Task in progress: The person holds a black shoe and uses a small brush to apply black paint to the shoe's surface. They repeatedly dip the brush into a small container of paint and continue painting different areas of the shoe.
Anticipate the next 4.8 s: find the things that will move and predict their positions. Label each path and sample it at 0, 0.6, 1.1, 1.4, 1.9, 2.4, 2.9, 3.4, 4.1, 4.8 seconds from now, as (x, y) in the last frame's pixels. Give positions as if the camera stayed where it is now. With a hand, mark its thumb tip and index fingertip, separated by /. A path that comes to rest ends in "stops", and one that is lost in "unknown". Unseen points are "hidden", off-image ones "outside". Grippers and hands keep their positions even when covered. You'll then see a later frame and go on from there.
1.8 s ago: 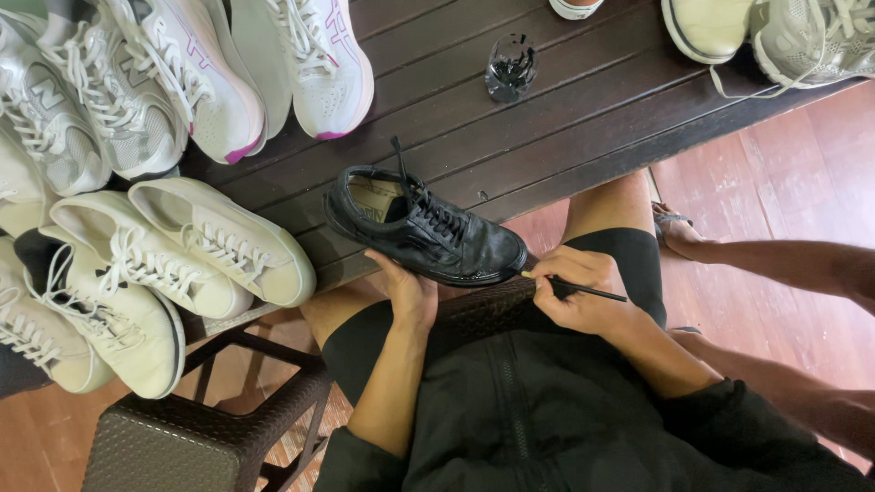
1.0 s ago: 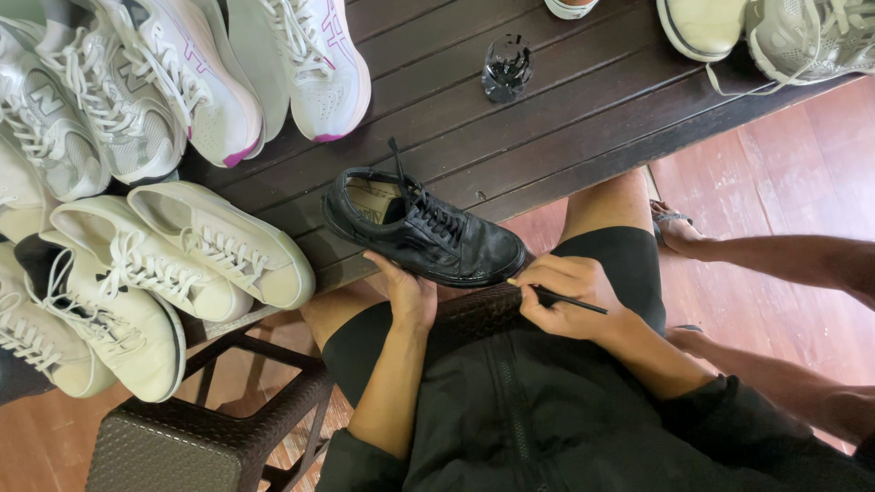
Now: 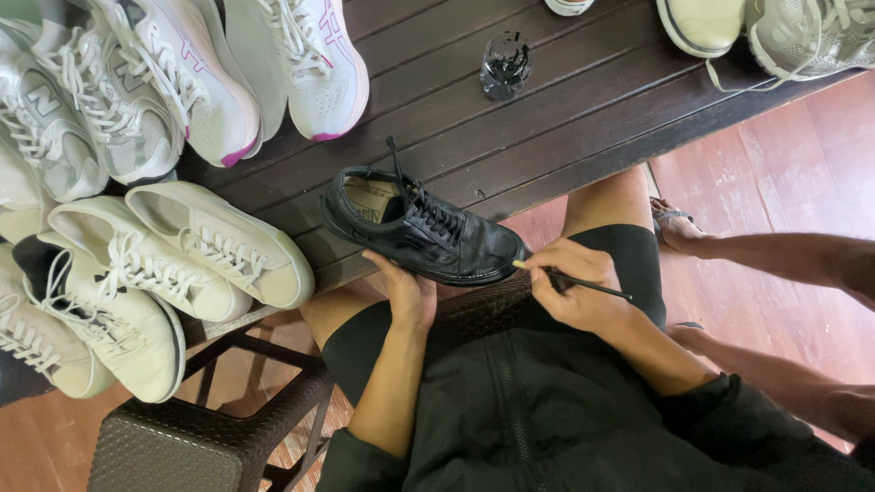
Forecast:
small black paintbrush: (569, 279) (551, 283) (565, 272) (562, 268) (561, 268) (559, 271) (553, 288) (555, 286) (556, 269) (534, 231)
right hand: (532, 267)/(526, 270) (519, 272)/(514, 280) (533, 258)/(524, 267) (534, 254)/(525, 258) (532, 256)/(519, 254) (528, 262)/(516, 262) (519, 277)/(506, 279) (519, 276)/(506, 279) (523, 260)/(511, 257) (498, 239)/(495, 236)

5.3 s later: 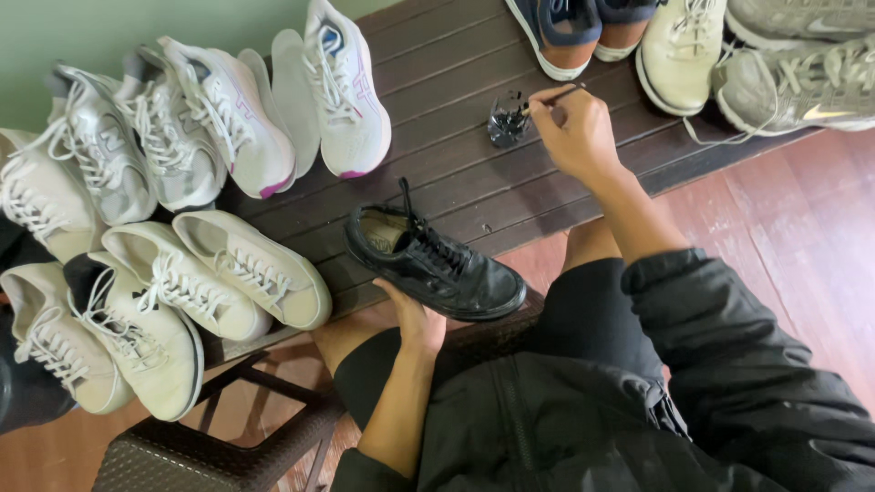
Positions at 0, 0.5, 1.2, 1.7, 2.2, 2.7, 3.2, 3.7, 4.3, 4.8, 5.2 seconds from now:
black lace-up sneaker: (433, 265) (462, 278) (457, 269) stops
small black paintbrush: (550, 100) (534, 95) (604, 281) (557, 321) (554, 332) (553, 334) (540, 332) (560, 326) (573, 312) (561, 316) (552, 315)
left hand: (377, 278)/(422, 245) (405, 267)/(457, 252) (402, 264)/(448, 248) stops
right hand: (539, 105)/(543, 129) (527, 106)/(524, 103) (575, 275)/(568, 275) (524, 324)/(517, 326) (521, 328)/(513, 336) (522, 334)/(515, 343) (513, 331)/(509, 340) (528, 329)/(524, 339) (540, 313)/(537, 324) (529, 317)/(523, 327) (521, 316)/(517, 325)

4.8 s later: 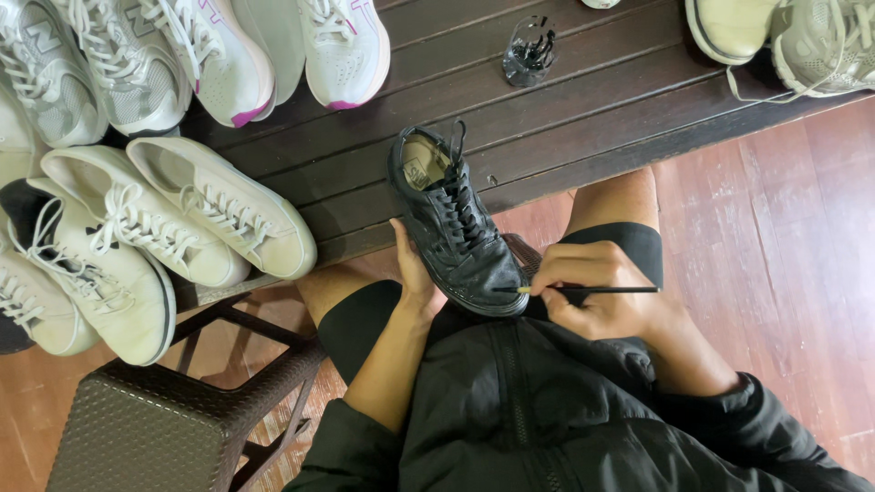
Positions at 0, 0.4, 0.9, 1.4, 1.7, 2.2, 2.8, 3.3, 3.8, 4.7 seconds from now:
small black paintbrush: (577, 290) (568, 288) (546, 299) (545, 296) (542, 298) (553, 297) (603, 186) (560, 39) (612, 69) (556, 263)
right hand: (541, 288)/(532, 298) (532, 286)/(527, 296) (514, 292)/(508, 305) (515, 293)/(512, 305) (512, 293)/(511, 305) (522, 294)/(518, 308) (572, 186)/(575, 185) (548, 44)/(551, 45) (592, 64)/(586, 56) (521, 269)/(513, 279)

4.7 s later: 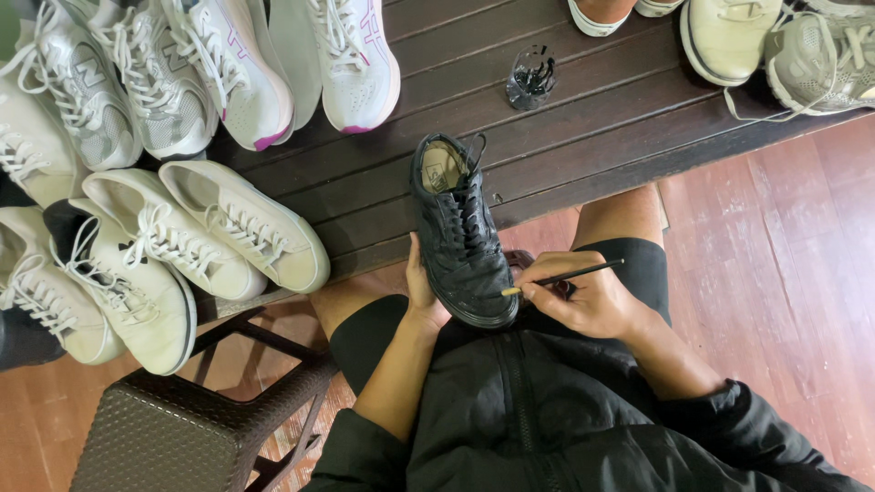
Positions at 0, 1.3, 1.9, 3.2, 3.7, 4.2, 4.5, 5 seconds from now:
small black paintbrush: (556, 277) (559, 280) (562, 280) (553, 271) (562, 278) (564, 273) (593, 191) (559, 62)
right hand: (523, 283)/(515, 293) (521, 281)/(518, 302) (525, 285)/(522, 305) (519, 270)/(510, 286) (530, 283)/(524, 305) (528, 276)/(519, 296) (558, 188)/(558, 189) (554, 71)/(554, 72)

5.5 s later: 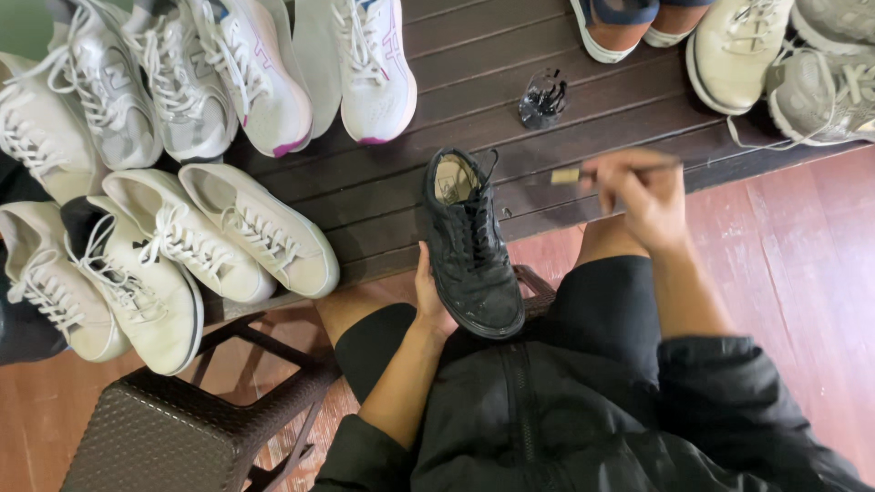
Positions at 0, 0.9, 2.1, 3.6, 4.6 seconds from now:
small black paintbrush: (610, 171) (574, 286) (577, 290) (596, 300) (580, 295)
right hand: (600, 165)/(583, 170) (540, 292)/(531, 297) (543, 290)/(532, 301) (557, 304)/(553, 322) (541, 292)/(530, 304)

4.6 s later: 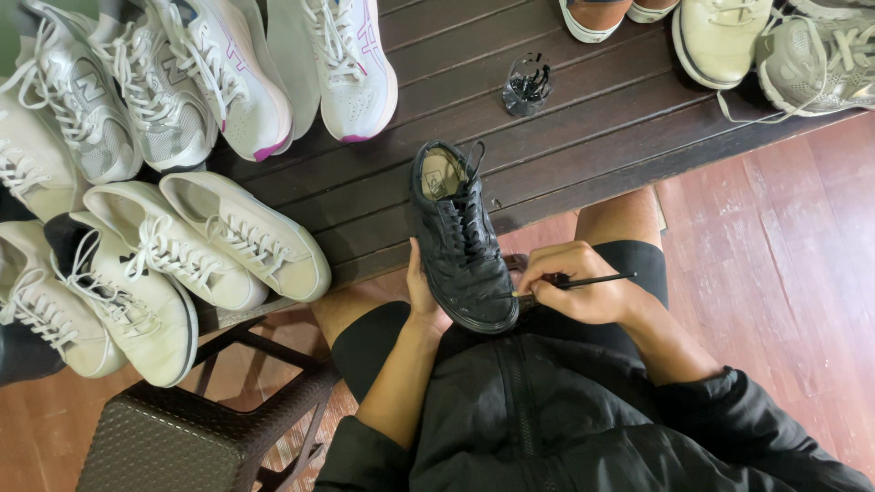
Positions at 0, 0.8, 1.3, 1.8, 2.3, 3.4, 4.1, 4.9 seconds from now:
small black paintbrush: (569, 284) (558, 279) (565, 262) (561, 267) (563, 257) (554, 264) (538, 270) (558, 257)
right hand: (530, 283)/(519, 296) (520, 280)/(508, 288) (519, 277)/(514, 286) (515, 277)/(508, 289) (521, 265)/(526, 286) (505, 274)/(505, 289) (500, 272)/(498, 275) (519, 257)/(520, 269)

